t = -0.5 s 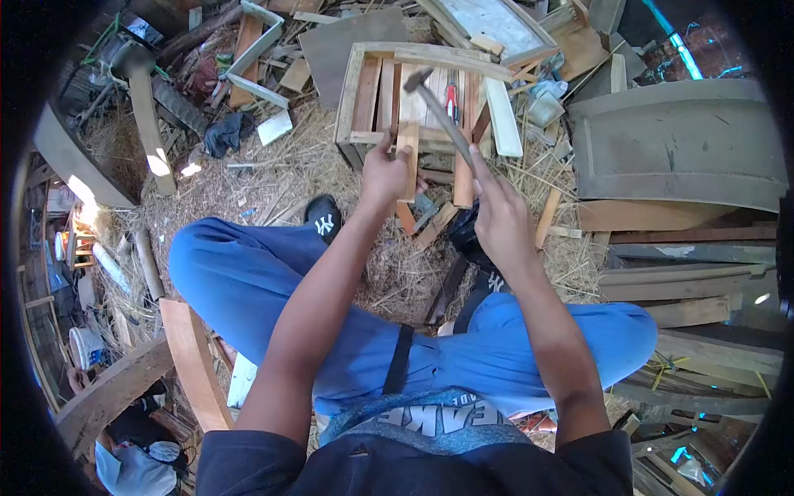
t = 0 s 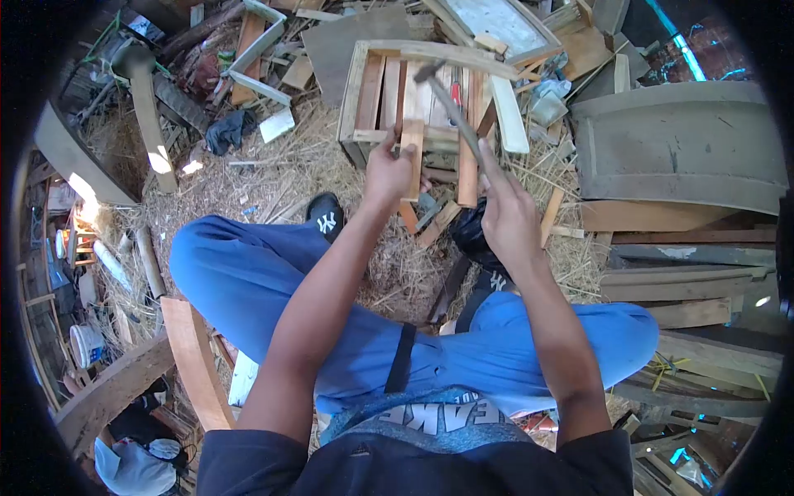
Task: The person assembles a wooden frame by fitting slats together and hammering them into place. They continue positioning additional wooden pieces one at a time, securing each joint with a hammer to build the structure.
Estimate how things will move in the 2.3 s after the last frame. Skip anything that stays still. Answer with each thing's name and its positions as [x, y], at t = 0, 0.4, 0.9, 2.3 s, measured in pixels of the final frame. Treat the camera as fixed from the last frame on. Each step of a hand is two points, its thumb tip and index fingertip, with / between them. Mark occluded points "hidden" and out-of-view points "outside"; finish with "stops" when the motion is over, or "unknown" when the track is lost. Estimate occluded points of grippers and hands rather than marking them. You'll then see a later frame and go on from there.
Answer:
hammer with wooden handle: [458, 119] [452, 145] [455, 141] [564, 174]
right hand: [490, 192]/[478, 146] [490, 193]/[473, 151] [496, 183]/[482, 143] [590, 208]/[588, 184]

